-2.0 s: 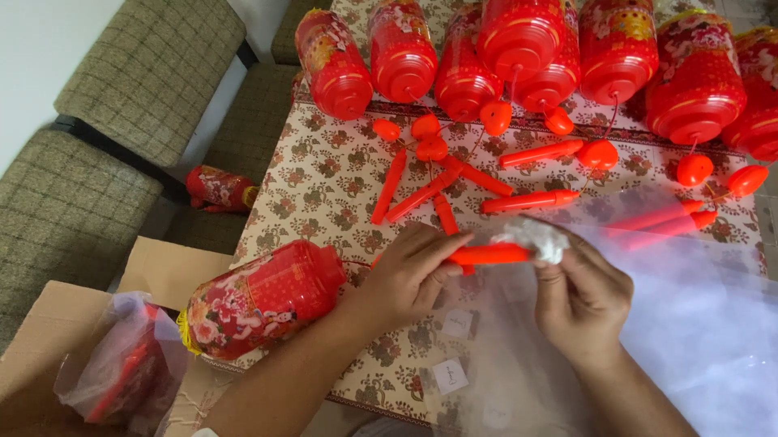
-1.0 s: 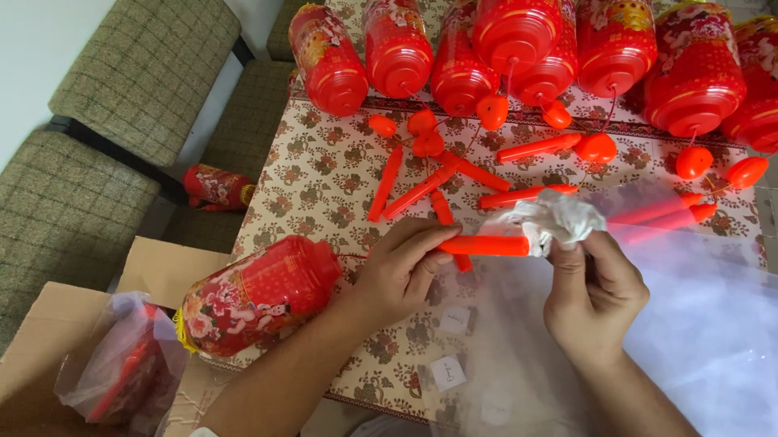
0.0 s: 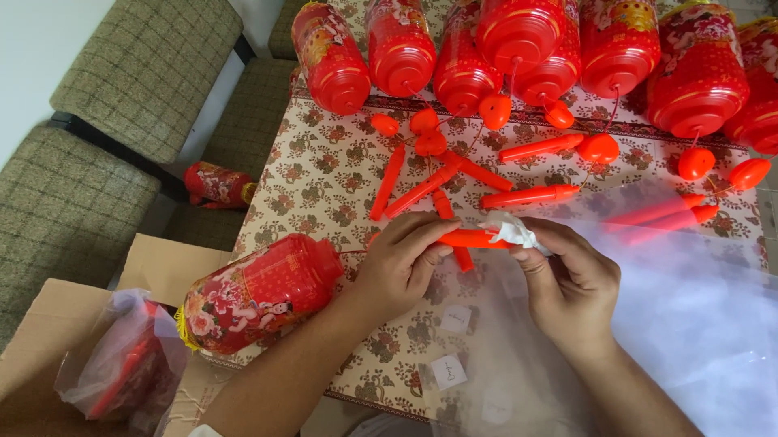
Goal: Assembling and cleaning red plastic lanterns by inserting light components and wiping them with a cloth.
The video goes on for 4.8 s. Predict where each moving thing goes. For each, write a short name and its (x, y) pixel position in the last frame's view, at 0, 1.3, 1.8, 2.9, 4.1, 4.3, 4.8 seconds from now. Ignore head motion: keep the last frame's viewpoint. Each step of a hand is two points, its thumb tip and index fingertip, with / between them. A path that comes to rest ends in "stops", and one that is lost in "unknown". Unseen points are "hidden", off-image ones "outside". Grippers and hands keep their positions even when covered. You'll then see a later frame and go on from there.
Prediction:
red stick-shaped lantern handle: (474, 239) (473, 239) (468, 233) (472, 247) (481, 242) (481, 257) (484, 294)
crumpled white wiping cloth: (513, 232) (530, 233) (549, 228) (523, 258) (502, 242) (487, 254) (473, 272)
left hand: (444, 243)/(460, 219) (442, 246)/(452, 228) (438, 249)/(445, 226) (441, 255)/(454, 233) (446, 244)/(452, 219) (439, 252)/(453, 239) (453, 273)/(469, 264)
right hand: (519, 246)/(525, 231) (520, 241)/(528, 231) (547, 241)/(559, 235) (536, 258)/(526, 248) (491, 253)/(495, 229) (483, 272)/(478, 244) (473, 276)/(451, 267)

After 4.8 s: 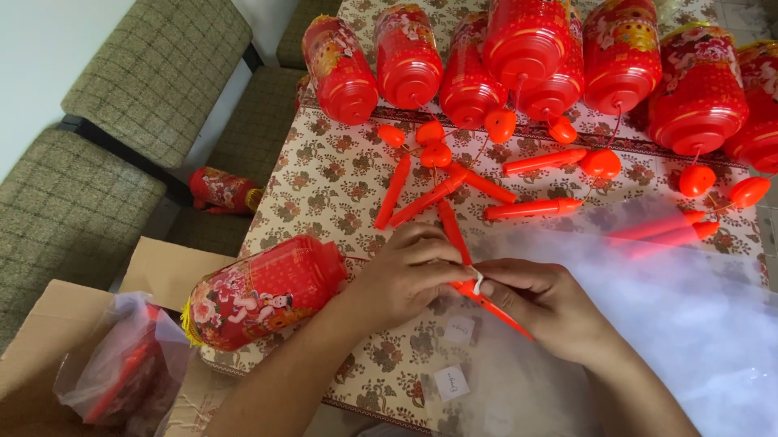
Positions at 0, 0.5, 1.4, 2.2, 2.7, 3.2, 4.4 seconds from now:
red stick-shaped lantern handle: (489, 305) (487, 284) (478, 281) (478, 273) (480, 271) (499, 252) (513, 254)
crumpled white wiping cloth: (478, 283) (479, 272) (461, 272) (454, 264) (437, 269) hidden (417, 263)
red printed lantern with yellow fringe: (265, 293) (265, 293) (265, 293) (265, 293) (265, 293) (265, 293) (293, 257)
red heart-shaped plastic piece: hidden hidden (383, 263) (383, 263) (383, 263) hidden (422, 250)
left hand: (457, 283)/(473, 274) (458, 281)/(469, 260) (461, 290)/(478, 259) (458, 285)/(478, 260) (458, 280)/(466, 270) (444, 263)/(464, 227) (434, 258)/(436, 218)
right hand: (477, 287)/(456, 278) (486, 300)/(474, 267) (485, 291)/(480, 269) (487, 289)/(486, 248) (490, 283)/(489, 250) (508, 262)/(512, 242) (517, 269)/(516, 246)

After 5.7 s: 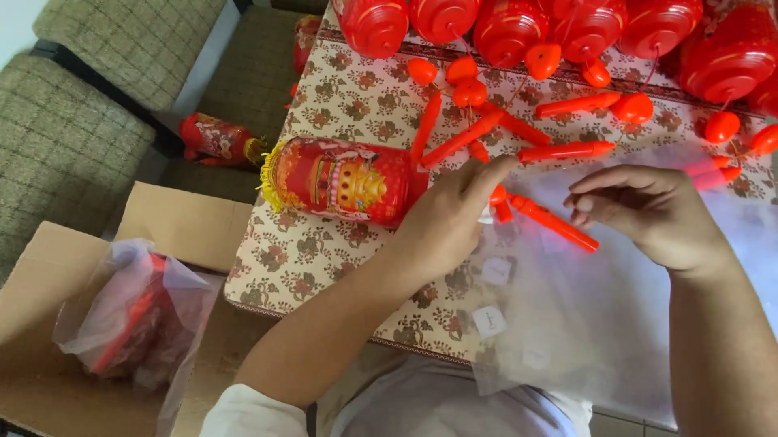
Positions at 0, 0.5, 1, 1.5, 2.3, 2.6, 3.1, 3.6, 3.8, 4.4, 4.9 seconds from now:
crumpled white wiping cloth: (486, 214) (490, 217) (497, 195) (510, 165) (519, 175) (528, 172) (520, 186) (545, 166) (525, 183) (538, 167) (537, 167)
red printed lantern with yellow fringe: (344, 182) (360, 189) (373, 174) (406, 161) (403, 140) (405, 137) (414, 123) (427, 122) (426, 120) (416, 124) (414, 125)
red heart-shaped plastic piece: (497, 194) (507, 190) (517, 185) (528, 179) hidden hidden (525, 164) (527, 168) (534, 160) (517, 172) (515, 174)
left hand: (460, 212)/(506, 164) (475, 200)/(529, 164) (482, 195)/(525, 155) (543, 228)/(511, 252) (506, 203)/(510, 187) (508, 203)/(511, 177) (508, 198)/(511, 173) (498, 183)/(512, 170) (501, 179)/(519, 169) (496, 185)/(510, 164) (495, 183)/(509, 159)
right hand: (585, 209)/(574, 190) (491, 205)/(497, 183) (494, 196)/(499, 177) (524, 171)/(524, 142) (533, 172)/(532, 153) (545, 167)/(542, 151) (530, 188)/(529, 187) (557, 169)/(553, 157) (530, 187)/(528, 178) (545, 175)/(542, 165) (550, 170)/(541, 158)

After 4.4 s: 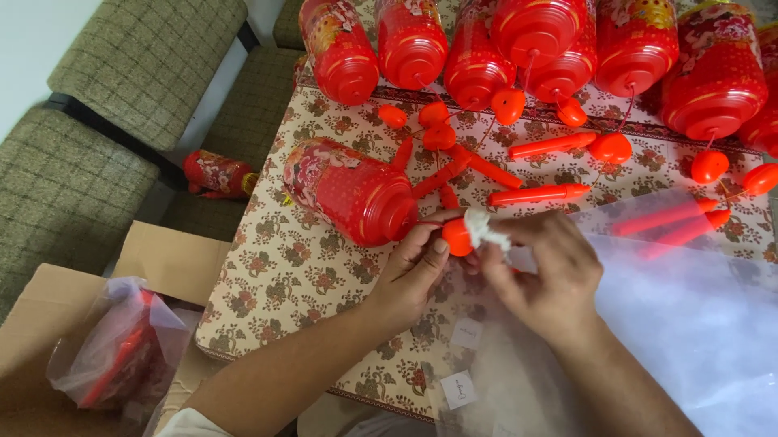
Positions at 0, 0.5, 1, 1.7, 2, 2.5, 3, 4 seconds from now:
crumpled white wiping cloth: (484, 229) (483, 229) (460, 240) (460, 239) (459, 238) (439, 271) (451, 247) (452, 247)
red heart-shaped plastic piece: (458, 237) (460, 236) (449, 243) (447, 249) (443, 247) (447, 242) (442, 254) (442, 262)
left hand: (445, 244)/(463, 221) (447, 240)/(465, 213) (427, 236)/(459, 207) (439, 251)/(465, 217) (433, 255)/(461, 223) (422, 244)/(466, 220) (424, 248)/(468, 222) (426, 240)/(460, 211)
right hand: (490, 237)/(487, 227) (495, 232)/(487, 219) (474, 245)/(467, 233) (471, 249)/(470, 238) (461, 245)/(469, 228) (443, 278)/(439, 269) (460, 258)/(469, 239) (462, 253)/(463, 231)

